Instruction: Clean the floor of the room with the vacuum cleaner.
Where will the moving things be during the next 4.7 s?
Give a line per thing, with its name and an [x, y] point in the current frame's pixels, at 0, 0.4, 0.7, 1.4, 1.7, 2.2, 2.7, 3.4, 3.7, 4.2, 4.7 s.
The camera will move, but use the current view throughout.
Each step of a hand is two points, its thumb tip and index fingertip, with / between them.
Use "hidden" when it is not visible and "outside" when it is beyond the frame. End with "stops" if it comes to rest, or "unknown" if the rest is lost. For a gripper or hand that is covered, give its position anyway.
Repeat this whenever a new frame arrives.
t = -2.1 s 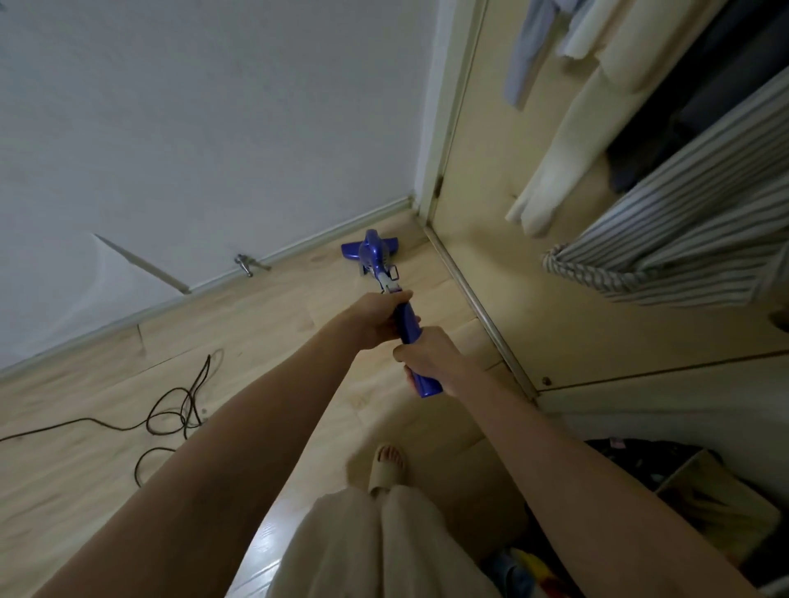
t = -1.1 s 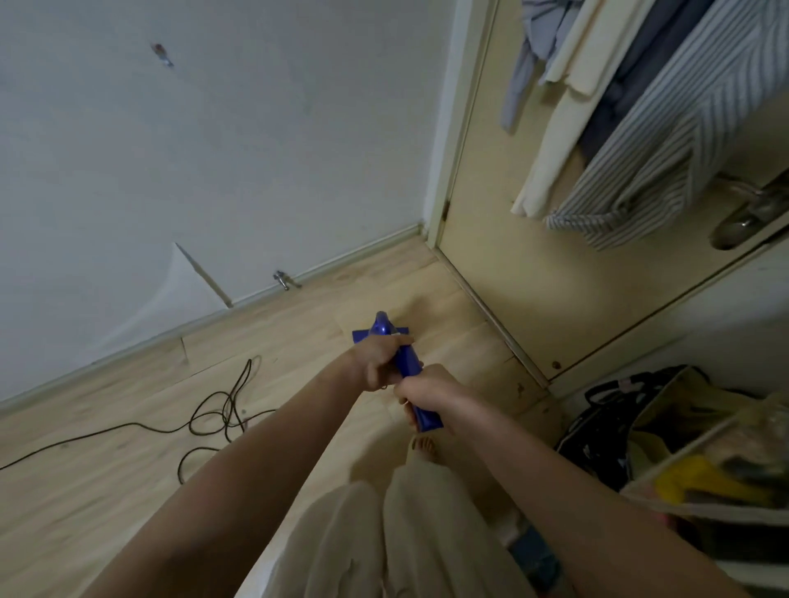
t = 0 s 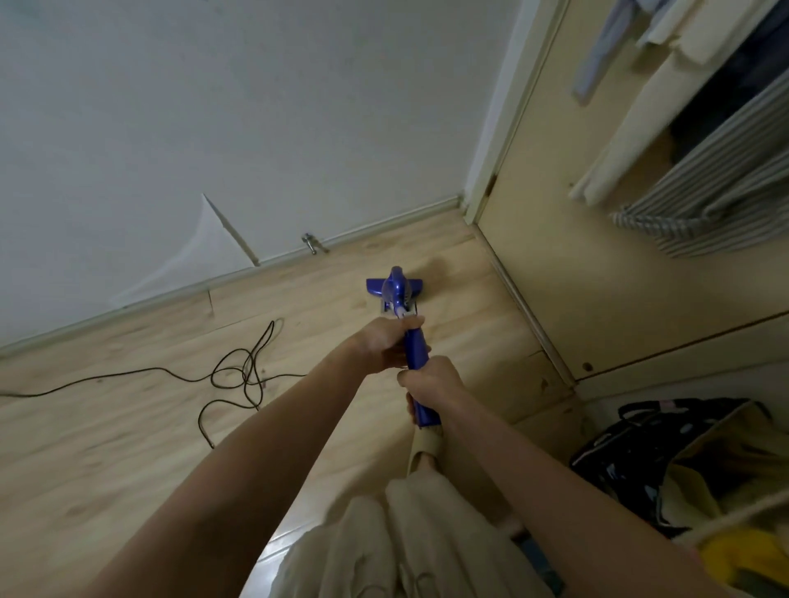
blue stick vacuum cleaner: [401, 308] [419, 239] [418, 235] [391, 369] [381, 411] [397, 401] [425, 305] [425, 285] [402, 346] [318, 507] [304, 475]
left hand: [428, 322]/[421, 333] [437, 251]/[434, 264] [439, 257]/[436, 270] [425, 390]/[417, 394] [423, 413]/[415, 418] [446, 424]/[434, 425] [461, 320]/[450, 331] [450, 303]/[444, 315] [428, 362]/[418, 369] [358, 506]/[353, 505] [349, 481]/[340, 491]
right hand: [401, 379]/[410, 372] [423, 302]/[429, 297] [427, 307]/[433, 301] [399, 454]/[409, 439] [387, 493]/[394, 480] [422, 502]/[429, 488] [452, 380]/[455, 371] [440, 362]/[444, 352] [409, 431]/[415, 416] outside [304, 588]/[313, 569]

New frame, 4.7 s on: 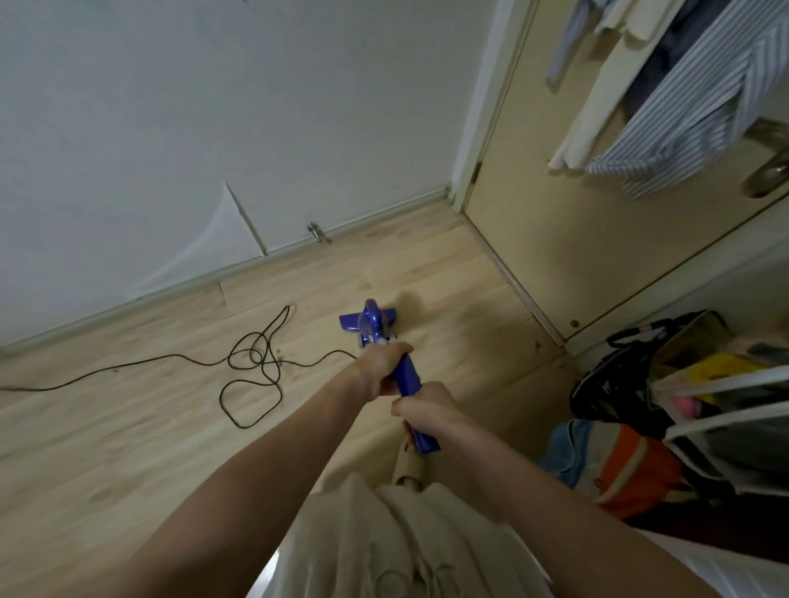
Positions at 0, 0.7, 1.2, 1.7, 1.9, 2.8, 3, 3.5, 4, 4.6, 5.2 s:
blue stick vacuum cleaner: [382, 342] [391, 224] [394, 201] [397, 235] [387, 271] [394, 271] [406, 242] [424, 194] [438, 204] [442, 283] [430, 312]
left hand: [414, 350]/[407, 359] [412, 234]/[408, 249] [418, 213]/[414, 225] [432, 242]/[430, 249] [429, 272]/[425, 280] [424, 275]/[415, 290] [437, 250]/[430, 265] [445, 203]/[441, 217] [468, 214]/[460, 227] [477, 289]/[468, 298] [459, 321]/[447, 336]
right hand: [397, 412]/[399, 405] [408, 279]/[409, 277] [419, 255]/[419, 249] [433, 283]/[437, 278] [417, 318]/[418, 314] [402, 317]/[406, 314] [423, 288]/[427, 286] [444, 240]/[444, 239] [469, 251]/[472, 248] [466, 328]/[466, 326] [432, 371]/[437, 365]

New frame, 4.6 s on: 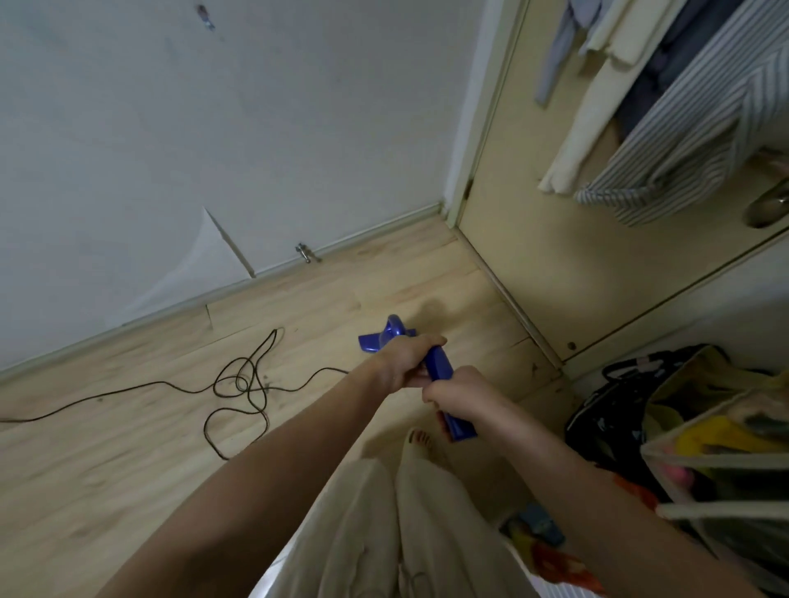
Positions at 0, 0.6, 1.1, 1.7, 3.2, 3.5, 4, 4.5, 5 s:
blue stick vacuum cleaner: [404, 339] [394, 369] [422, 296] [432, 222] [387, 377] [409, 322] [438, 241] [428, 233] [365, 309]
left hand: [445, 342]/[435, 353] [425, 378]/[415, 391] [452, 316]/[444, 328] [456, 237]/[453, 248] [420, 392]/[411, 398] [435, 337]/[426, 340] [467, 256]/[459, 265] [453, 252]/[449, 259] [397, 323]/[392, 330]
right hand: [426, 395]/[429, 390] [391, 441]/[399, 431] [428, 362]/[438, 369] [450, 257]/[454, 277] [378, 428]/[388, 438] [406, 362]/[413, 373] [450, 286]/[462, 292] [451, 288]/[457, 285] [392, 374]/[395, 367]

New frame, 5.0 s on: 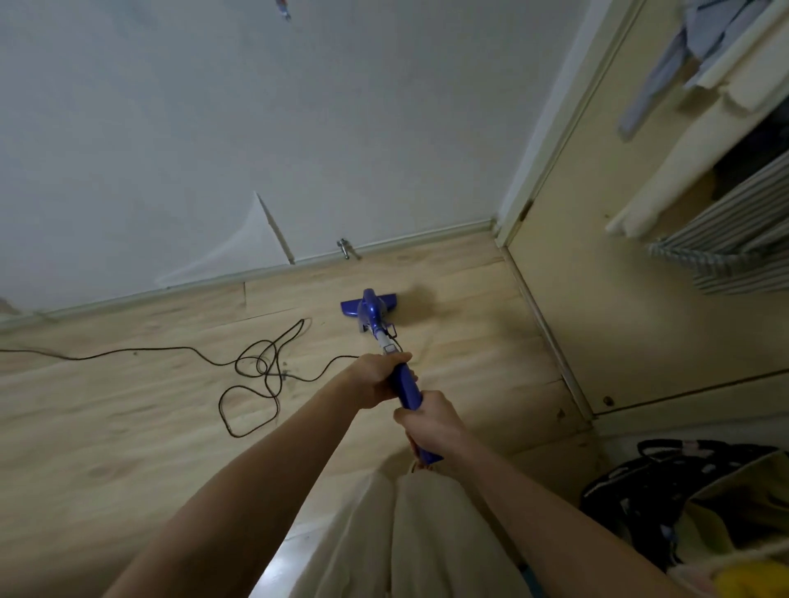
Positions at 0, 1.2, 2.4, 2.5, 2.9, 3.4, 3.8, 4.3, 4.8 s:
blue stick vacuum cleaner: [383, 339] [282, 404] [312, 279] [316, 268] [317, 266] [319, 332] [321, 425] [326, 399] [350, 295]
left hand: [414, 359]/[408, 365] [311, 414]/[309, 423] [337, 292]/[336, 306] [338, 277]/[338, 291] [340, 279]/[336, 293] [356, 335]/[351, 345] [365, 421]/[356, 424] [353, 402]/[347, 413] [368, 299]/[364, 316]
right hand: [396, 417]/[403, 408] [278, 489]/[289, 475] [320, 348]/[324, 344] [325, 331]/[329, 328] [322, 334]/[329, 327] [339, 393]/[350, 389] [325, 495]/[331, 500] [313, 469]/[320, 467] [346, 354]/[354, 349]

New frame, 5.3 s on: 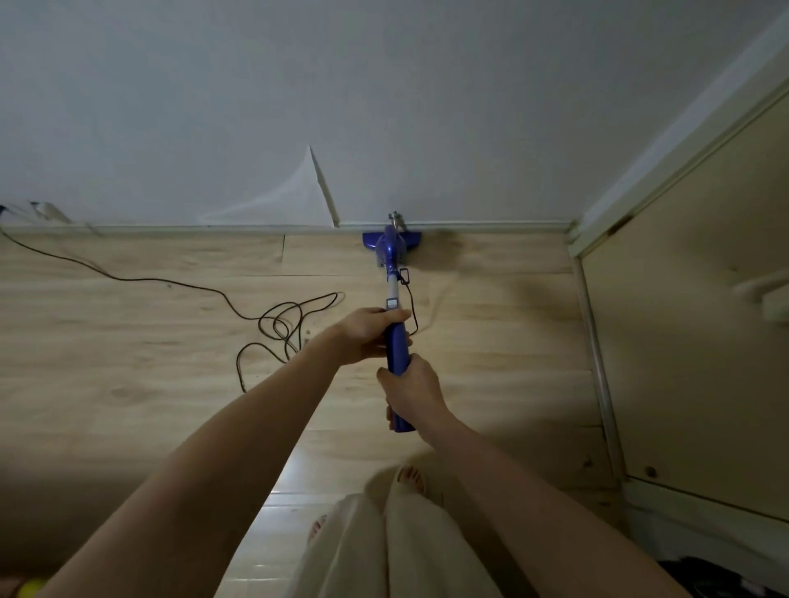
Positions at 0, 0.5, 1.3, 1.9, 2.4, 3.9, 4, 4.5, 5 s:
blue stick vacuum cleaner: [393, 287] [398, 345] [227, 594] outside [262, 560] [403, 224] [405, 209] [438, 146] [435, 135]
left hand: [414, 312]/[407, 322] [441, 386]/[432, 391] outside outside outside/[314, 591] [466, 225]/[455, 232] [463, 208]/[453, 216] [473, 140]/[463, 149] [471, 141]/[457, 152]
right hand: [381, 374]/[391, 367] [411, 445]/[423, 440] outside outside outside [489, 267]/[488, 258] [487, 245]/[485, 239] [508, 175]/[505, 162] [536, 182]/[519, 170]

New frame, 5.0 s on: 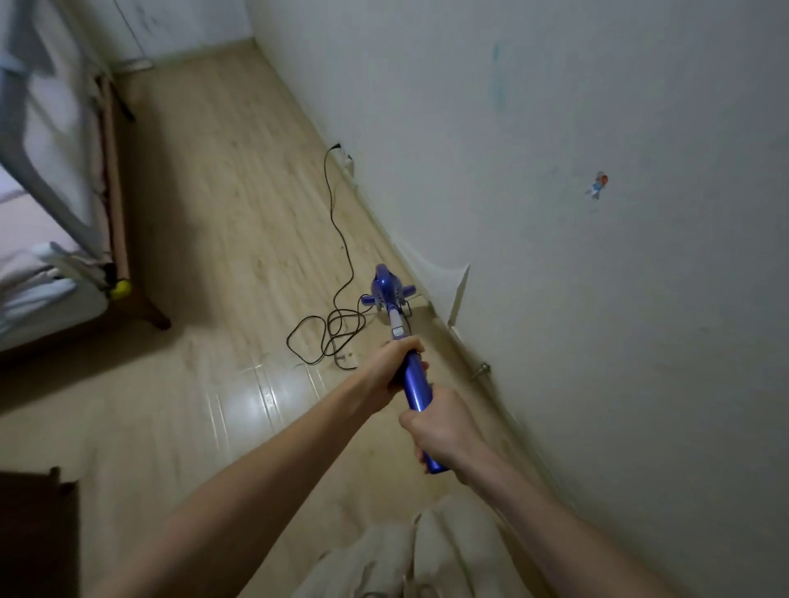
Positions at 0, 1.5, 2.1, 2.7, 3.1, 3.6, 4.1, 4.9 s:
blue stick vacuum cleaner: [396, 318] [144, 440] [252, 463] [173, 400] [182, 362] [226, 334] [257, 348] [253, 357]
left hand: [425, 351]/[421, 348] [195, 440]/[200, 442] [311, 431]/[304, 439] [231, 391]/[231, 397] [249, 355]/[246, 359] [290, 328]/[276, 338] [316, 336]/[305, 345] [309, 349]/[298, 357]
right hand: [403, 420]/[408, 400] [185, 510]/[183, 498] [333, 477]/[328, 471] [251, 429]/[251, 419] [276, 378]/[277, 371] [310, 323]/[312, 328] [324, 341]/[315, 333] [339, 348]/[328, 346]

